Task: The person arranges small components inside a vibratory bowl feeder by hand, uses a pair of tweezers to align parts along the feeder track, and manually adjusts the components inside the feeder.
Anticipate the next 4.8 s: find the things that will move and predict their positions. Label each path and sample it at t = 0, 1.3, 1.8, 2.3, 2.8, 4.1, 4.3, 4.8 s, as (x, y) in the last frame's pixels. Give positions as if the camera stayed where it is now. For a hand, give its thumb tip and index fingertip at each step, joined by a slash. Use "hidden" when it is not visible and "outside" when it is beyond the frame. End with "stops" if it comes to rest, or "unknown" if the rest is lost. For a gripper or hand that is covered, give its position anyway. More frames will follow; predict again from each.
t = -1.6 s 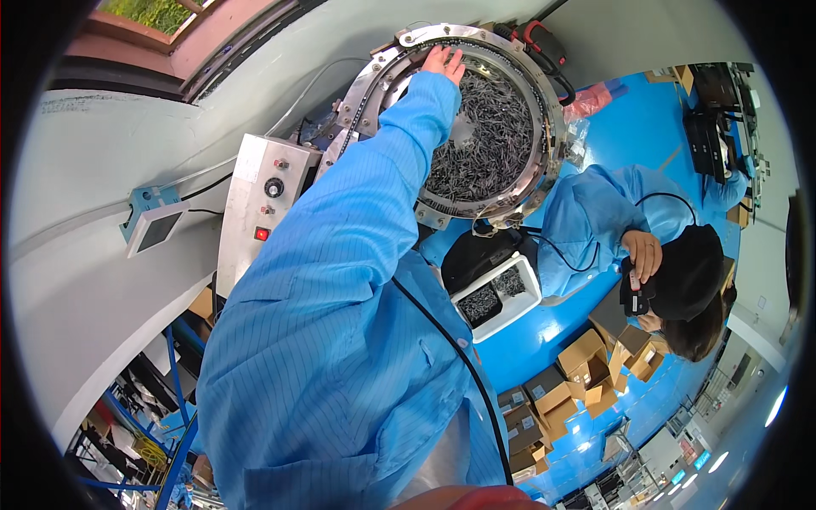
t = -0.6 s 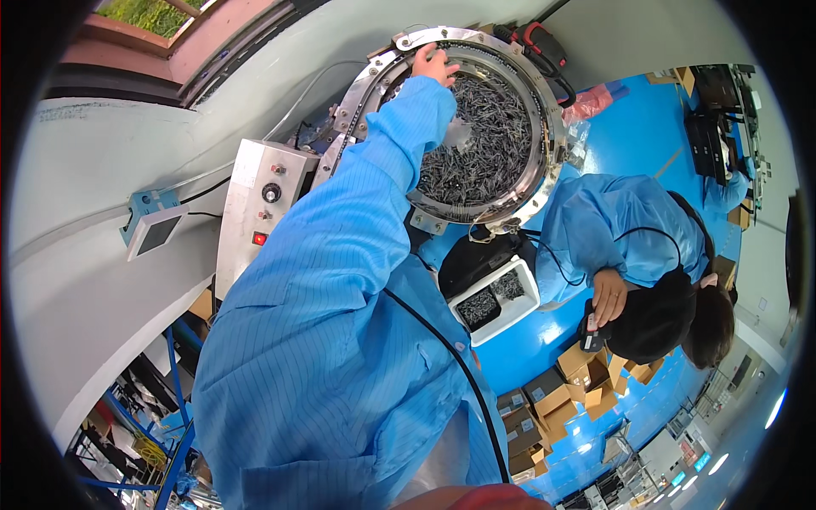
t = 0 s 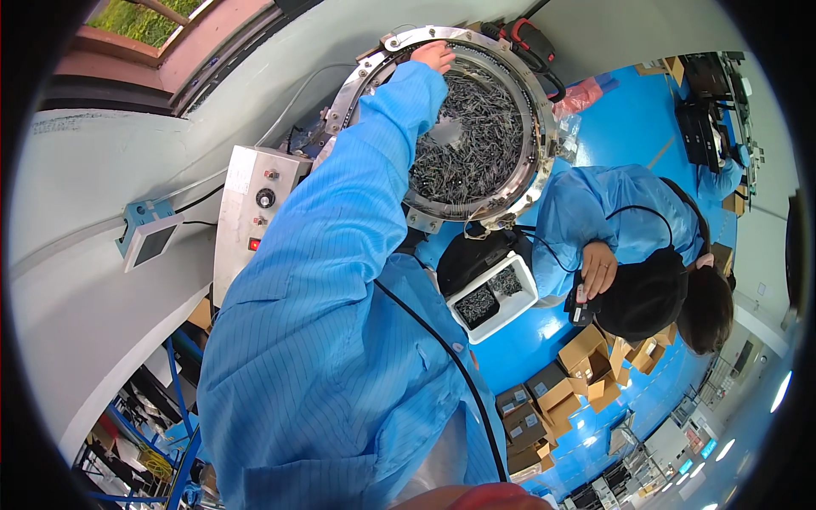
left hand: (430, 40)/(431, 34) (401, 56)/(399, 47) (424, 45)/(428, 39) (436, 63)/(439, 58) (419, 45)/(420, 37) (410, 44)/(412, 42) (429, 56)/(434, 56) (433, 54)/(436, 50)

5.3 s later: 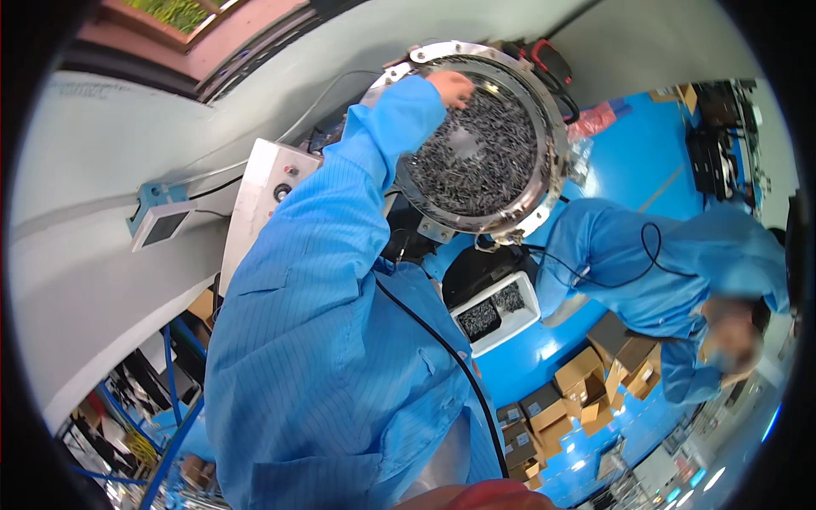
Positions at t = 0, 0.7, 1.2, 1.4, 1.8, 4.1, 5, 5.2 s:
black tweezers: hidden hidden (421, 85) (428, 69) (421, 51) (397, 56) stops
left hand: (456, 66)/(460, 61) (251, 45)/(239, 49) (265, 52)/(252, 52) (257, 42)/(243, 35) (266, 40)/(252, 33) unknown
right hand: (457, 362)/(457, 359) (491, 137)/(468, 133) (413, 88)/(415, 85) (416, 73)/(419, 72) (416, 52)/(421, 54) (388, 60)/(394, 59) stops

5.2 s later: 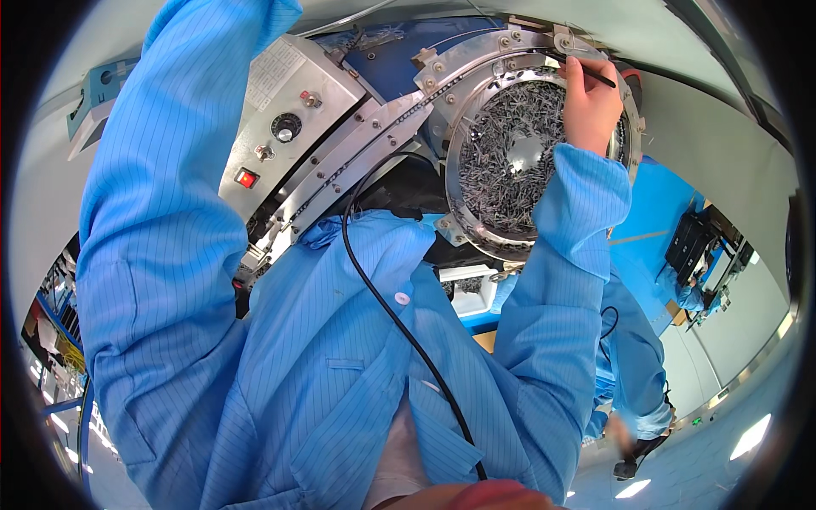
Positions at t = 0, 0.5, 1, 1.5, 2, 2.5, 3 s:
black tweezers: (588, 71) (597, 77) (627, 131) (590, 82) (578, 72) (589, 85) (590, 77)
right hand: (572, 63)/(577, 70) (584, 67)/(586, 74) (610, 120)/(610, 122) (575, 72)/(583, 72) (561, 57)/(577, 63) (572, 80)/(576, 81) (572, 60)/(581, 66)

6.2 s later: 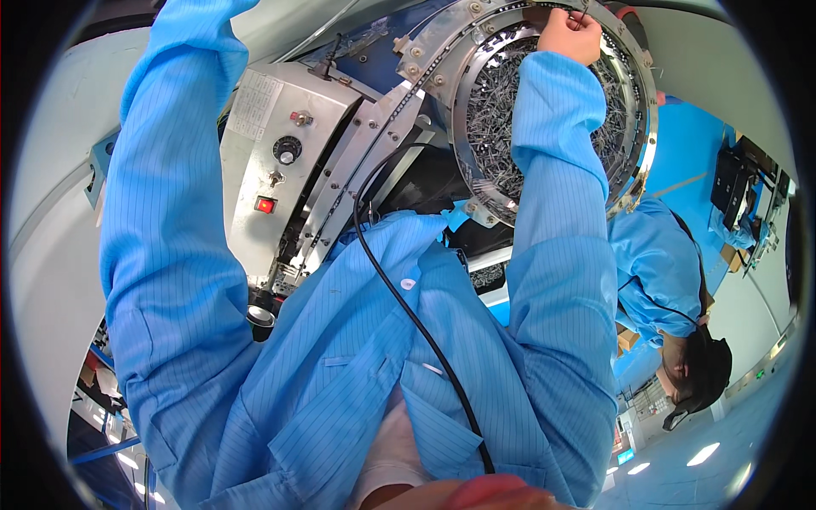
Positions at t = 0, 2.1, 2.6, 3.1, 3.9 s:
black tweezers: (583, 15) (603, 34) (606, 36) (594, 37) (596, 52)
right hand: (555, 10)/(573, 16) (572, 29)/(583, 29) (587, 26)/(597, 32) (571, 27)/(575, 29) (586, 46)/(572, 29)

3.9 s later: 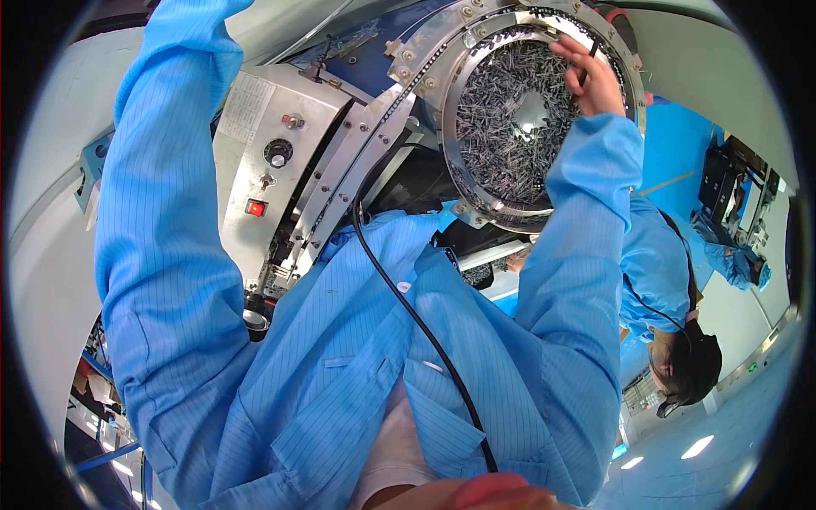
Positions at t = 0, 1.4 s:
right hand: (579, 52)/(567, 35) (572, 48)/(550, 35)

